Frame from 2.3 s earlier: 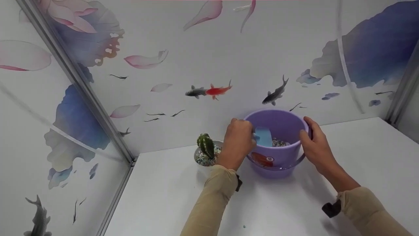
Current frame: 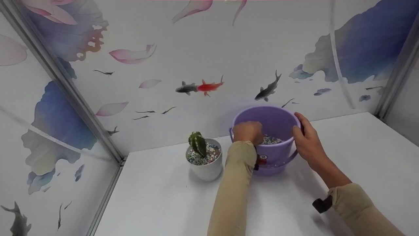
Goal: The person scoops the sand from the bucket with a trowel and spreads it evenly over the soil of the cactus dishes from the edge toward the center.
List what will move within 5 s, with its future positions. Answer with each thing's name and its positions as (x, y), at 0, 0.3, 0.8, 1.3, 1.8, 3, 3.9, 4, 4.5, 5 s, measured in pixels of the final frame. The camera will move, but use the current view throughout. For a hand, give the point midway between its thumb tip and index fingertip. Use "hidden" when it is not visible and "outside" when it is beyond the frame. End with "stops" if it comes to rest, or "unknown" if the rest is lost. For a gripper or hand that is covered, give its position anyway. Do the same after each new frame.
light blue plastic trowel: hidden (266, 140) (268, 139) (268, 137) (269, 136) (271, 129) (263, 123) (261, 122) (256, 123) (250, 121)
left hand: (260, 136) (261, 137) (262, 135) (262, 136) (264, 135) (260, 128) (252, 124) (251, 124) (246, 127) (240, 125)

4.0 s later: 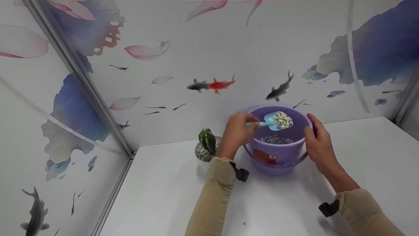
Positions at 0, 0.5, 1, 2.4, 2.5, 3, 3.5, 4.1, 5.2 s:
light blue plastic trowel: (272, 121) (267, 123) (260, 120) (223, 119) (222, 119) (212, 121) (197, 123) (185, 134) (183, 152)
left hand: (261, 123) (257, 126) (250, 124) (211, 124) (210, 125) (200, 127) (185, 129) (175, 139) (174, 157)
right hand: (311, 120) (310, 120) (311, 120) (292, 121) (283, 127) (241, 160) (232, 156) (227, 153) (225, 152)

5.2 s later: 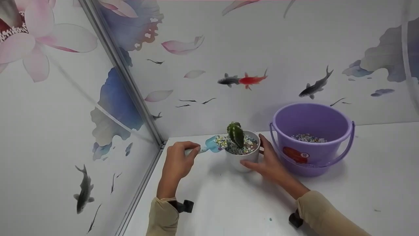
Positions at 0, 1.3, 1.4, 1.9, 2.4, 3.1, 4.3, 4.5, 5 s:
light blue plastic trowel: (212, 144) (216, 147) (216, 148) (219, 149) (220, 148) (221, 150) (228, 152) (229, 151) (232, 150)
left hand: (203, 148) (208, 150) (208, 150) (212, 150) (213, 150) (212, 151) (221, 152) (223, 150) (227, 149)

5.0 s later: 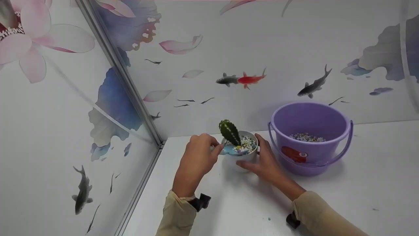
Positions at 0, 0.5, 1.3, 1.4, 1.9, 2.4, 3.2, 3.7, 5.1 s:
light blue plastic trowel: (230, 150) (234, 151) (240, 150) (240, 150) (243, 146) (246, 146) (248, 139) (251, 142) (276, 120)
left hand: (226, 148) (228, 146) (232, 151) (232, 151) (232, 147) (237, 150) (235, 147) (239, 149) (265, 131)
right hand: (250, 147) (250, 148) (254, 148) (255, 149) (257, 149) (260, 153) (267, 164) (278, 160) (347, 122)

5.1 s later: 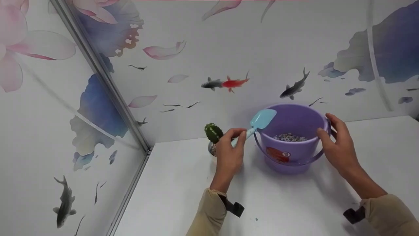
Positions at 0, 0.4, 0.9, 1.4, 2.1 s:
light blue plastic trowel: (259, 122) (266, 117) (277, 116) (285, 113) (284, 138)
left hand: (249, 133) (257, 127) (266, 122) (274, 118) (267, 126)

